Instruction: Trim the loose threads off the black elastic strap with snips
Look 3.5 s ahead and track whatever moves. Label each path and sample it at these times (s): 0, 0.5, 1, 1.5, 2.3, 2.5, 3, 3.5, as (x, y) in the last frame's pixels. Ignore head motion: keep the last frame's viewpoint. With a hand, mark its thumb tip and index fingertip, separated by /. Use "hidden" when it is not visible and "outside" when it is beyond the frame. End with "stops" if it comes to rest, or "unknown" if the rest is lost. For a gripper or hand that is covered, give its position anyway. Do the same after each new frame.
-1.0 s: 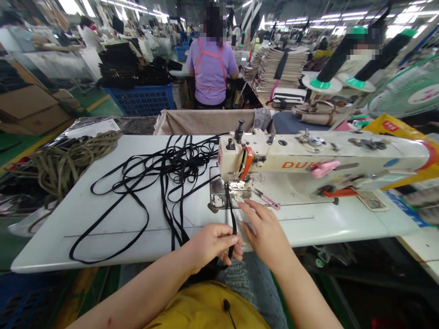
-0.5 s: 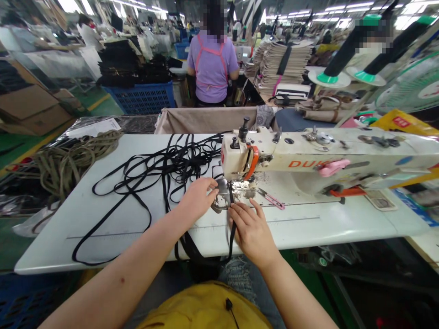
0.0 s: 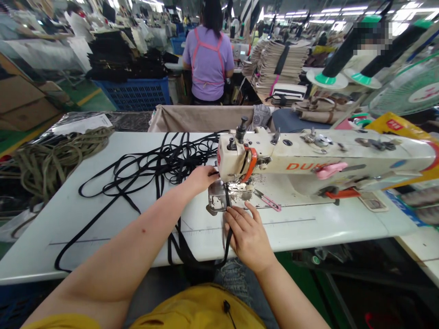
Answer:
black elastic strap: (168, 170) (167, 167) (170, 168) (180, 169) (177, 167) (177, 167) (174, 170) (170, 169)
left hand: (219, 176)/(218, 178) (211, 165)/(209, 171) (201, 159)/(198, 165) (183, 159)/(182, 162) (154, 162)/(154, 165) (143, 169)/(145, 170) (124, 188)/(124, 182) (146, 222)/(145, 234)
right hand: (228, 225)/(221, 215) (229, 224)/(220, 213) (229, 224)/(221, 213) (230, 223)/(222, 213) (229, 225)/(223, 213) (229, 222)/(223, 212) (228, 214)/(222, 205) (232, 218)/(223, 202)

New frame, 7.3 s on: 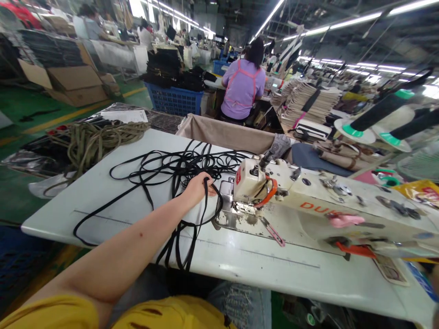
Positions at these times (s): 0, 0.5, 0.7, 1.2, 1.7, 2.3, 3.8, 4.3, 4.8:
black elastic strap: (178, 174) (179, 173) (178, 175) (183, 177) (184, 176) (189, 176) (195, 174) (191, 176) (189, 175)
pink thread snips: (273, 232) (273, 232) (273, 232) (275, 234) (270, 237) (242, 270) (237, 275) (230, 243) (223, 242)
left hand: (216, 179)/(212, 180) (204, 176)/(200, 178) (208, 184)/(203, 185) (221, 221)/(218, 223) (226, 224)/(219, 226) (226, 219)/(220, 220) (222, 222)/(215, 221) (220, 226)/(215, 225) (218, 227)/(215, 227)

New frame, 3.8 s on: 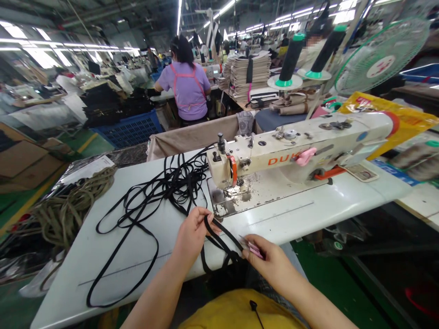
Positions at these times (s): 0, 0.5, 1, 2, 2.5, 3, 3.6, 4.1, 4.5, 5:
black elastic strap: (173, 187) (170, 191) (167, 191) (161, 196) (162, 195) (163, 196) (151, 208) (158, 198) (161, 195) (169, 191)
pink thread snips: (252, 248) (234, 227) (227, 230) (237, 252) (240, 251) (244, 250) (191, 285) (177, 266) (190, 308) hidden
left hand: (215, 213)/(211, 216) (215, 217)/(212, 219) (214, 219)/(213, 221) (211, 227)/(214, 232) (183, 246)/(188, 242) (145, 265)/(147, 269) (144, 288)/(149, 288) (148, 267)/(155, 260) (132, 242)/(137, 243) (136, 245)/(137, 249)
right hand: (244, 249)/(243, 249) (237, 231)/(240, 232) (236, 233)/(232, 231) (224, 251)/(236, 268) unknown

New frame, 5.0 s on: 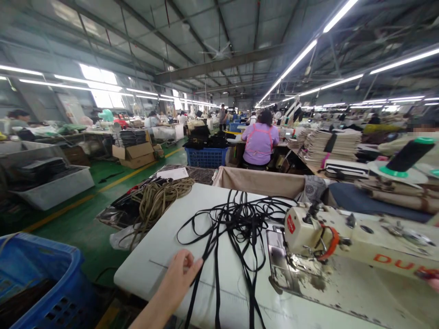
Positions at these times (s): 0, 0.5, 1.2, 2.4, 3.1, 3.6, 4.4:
black elastic strap: (237, 224) (237, 224) (235, 224) (232, 224) (228, 228) (233, 225) (239, 222)
pink thread snips: hidden hidden (260, 290) (242, 268) (226, 293) (274, 306) (344, 328)
left hand: (201, 258)/(194, 262) (195, 264)/(200, 254) (211, 262)/(211, 258) (228, 263)/(224, 254) (226, 253)/(223, 260) unknown

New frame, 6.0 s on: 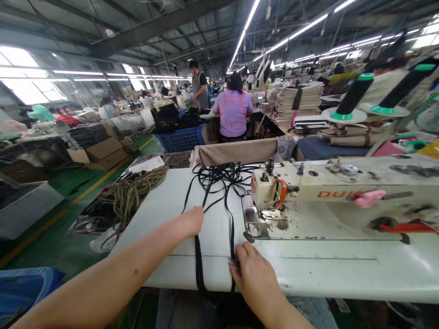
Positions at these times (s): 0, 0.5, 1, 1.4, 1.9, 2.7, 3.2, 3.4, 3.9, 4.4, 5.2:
black elastic strap: (219, 183) (224, 179) (225, 180) (224, 181) (224, 181) (223, 188) (222, 190) (222, 189) (221, 192) (225, 191) (226, 191)
pink thread snips: (235, 262) (274, 273) (286, 278) (289, 283) (291, 291) (283, 293) (246, 285) (228, 285) (250, 289) (274, 307) (270, 280)
right hand: (238, 263)/(234, 256) (261, 267)/(259, 269) (267, 270)/(265, 274) (267, 276)/(266, 277) (270, 283)/(269, 282) (262, 284)/(262, 287) (231, 290)/(231, 267) (225, 285)/(223, 267) (231, 290)/(234, 291) (255, 308)/(260, 313) (260, 273)/(254, 270)

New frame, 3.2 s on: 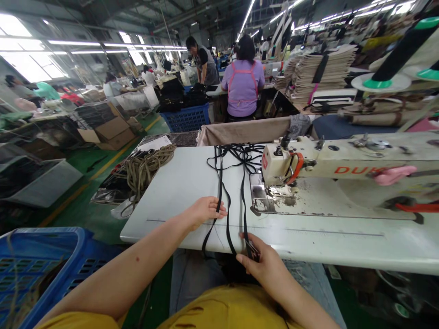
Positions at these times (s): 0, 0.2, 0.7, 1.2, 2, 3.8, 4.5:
pink thread snips: (252, 250) (236, 250) (257, 253) (278, 268) (277, 247) (286, 266) (267, 280)
left hand: (226, 217)/(223, 206) (229, 216)/(224, 208) (237, 211)/(233, 213) (232, 194)/(230, 197) (244, 218)/(240, 201) (191, 225)/(190, 233) (238, 201)/(240, 206)
right hand: (239, 253)/(238, 236) (233, 249)/(231, 235) (239, 252)/(241, 254) (261, 267)/(265, 272) (267, 240)/(262, 238) (266, 265)/(258, 262) (258, 285)/(258, 292)

